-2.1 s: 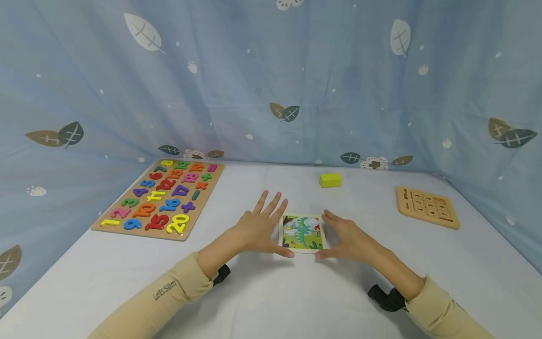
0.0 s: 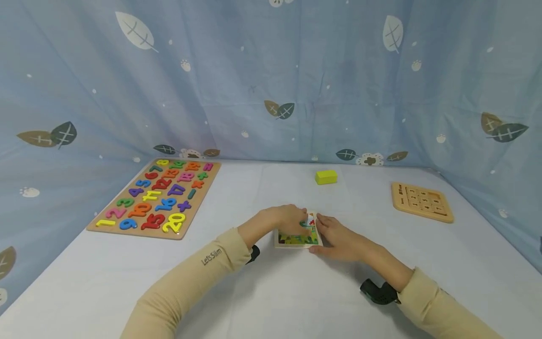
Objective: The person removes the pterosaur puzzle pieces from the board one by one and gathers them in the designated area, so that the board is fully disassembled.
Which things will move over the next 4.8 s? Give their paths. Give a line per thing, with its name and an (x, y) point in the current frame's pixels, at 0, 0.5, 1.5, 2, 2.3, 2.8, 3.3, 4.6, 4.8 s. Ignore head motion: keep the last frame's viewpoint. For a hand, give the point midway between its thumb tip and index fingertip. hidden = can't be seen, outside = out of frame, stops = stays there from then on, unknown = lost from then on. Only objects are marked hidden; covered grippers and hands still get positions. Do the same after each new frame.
left hand: (309, 227) (305, 225) (305, 221) (305, 221) (305, 221) stops

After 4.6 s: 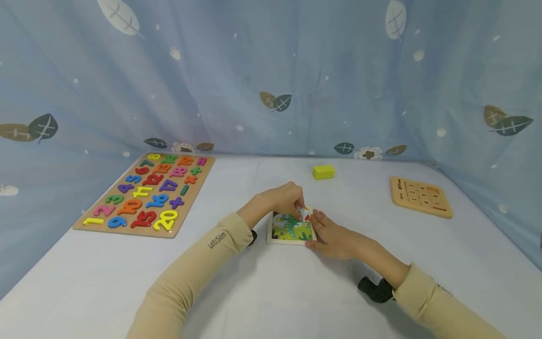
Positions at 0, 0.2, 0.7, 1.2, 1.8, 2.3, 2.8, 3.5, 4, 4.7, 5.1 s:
pale blue puzzle piece with red spot: (305, 213) (303, 212) (275, 211) (264, 213) (264, 216) stops
left hand: (302, 217) (300, 214) (272, 213) (260, 214) (261, 217) (261, 219) (260, 219) (286, 213) (299, 219) stops

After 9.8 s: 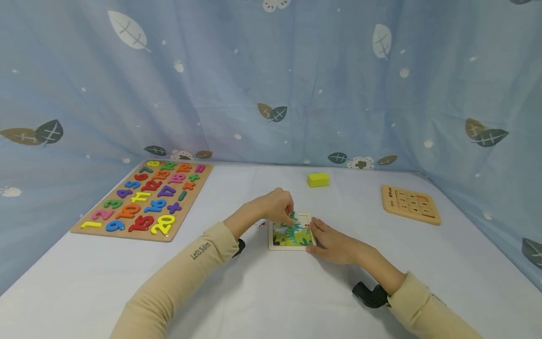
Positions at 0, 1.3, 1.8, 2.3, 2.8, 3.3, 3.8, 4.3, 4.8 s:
puzzle piece with teal dinosaur head: (292, 217) (274, 218) (255, 216) (246, 216) (243, 218) (242, 219) stops
left hand: (291, 223) (273, 222) (253, 219) (241, 219) (238, 221) (236, 221) (255, 221) (274, 223) (280, 225)

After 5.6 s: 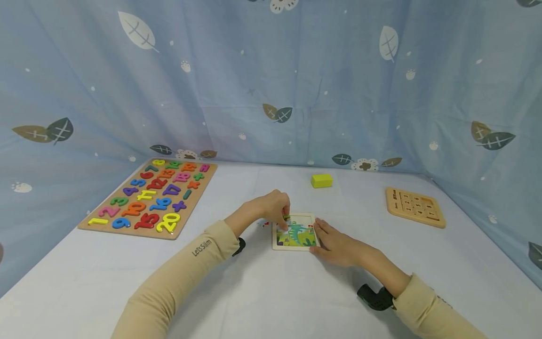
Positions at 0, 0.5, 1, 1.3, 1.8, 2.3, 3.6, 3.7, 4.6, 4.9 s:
puzzle piece with brown and green corner: (285, 218) (282, 215) (269, 214) (258, 212) (243, 211) (228, 215) (223, 218) stops
left hand: (286, 225) (281, 222) (267, 221) (256, 220) (240, 218) (225, 220) (241, 211) (248, 210) (289, 222) (299, 226)

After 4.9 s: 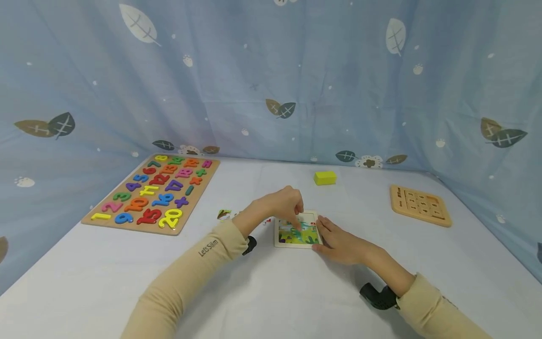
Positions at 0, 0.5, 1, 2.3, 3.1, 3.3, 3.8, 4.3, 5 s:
green and white puzzle piece with red marks: (310, 228) (310, 228) (312, 227) (308, 225) (296, 219) (292, 221) (277, 223) (267, 229) (265, 231)
left hand: (301, 223) (308, 230) (308, 233) (306, 232) (292, 227) (287, 227) (273, 230) (263, 234) (260, 239)

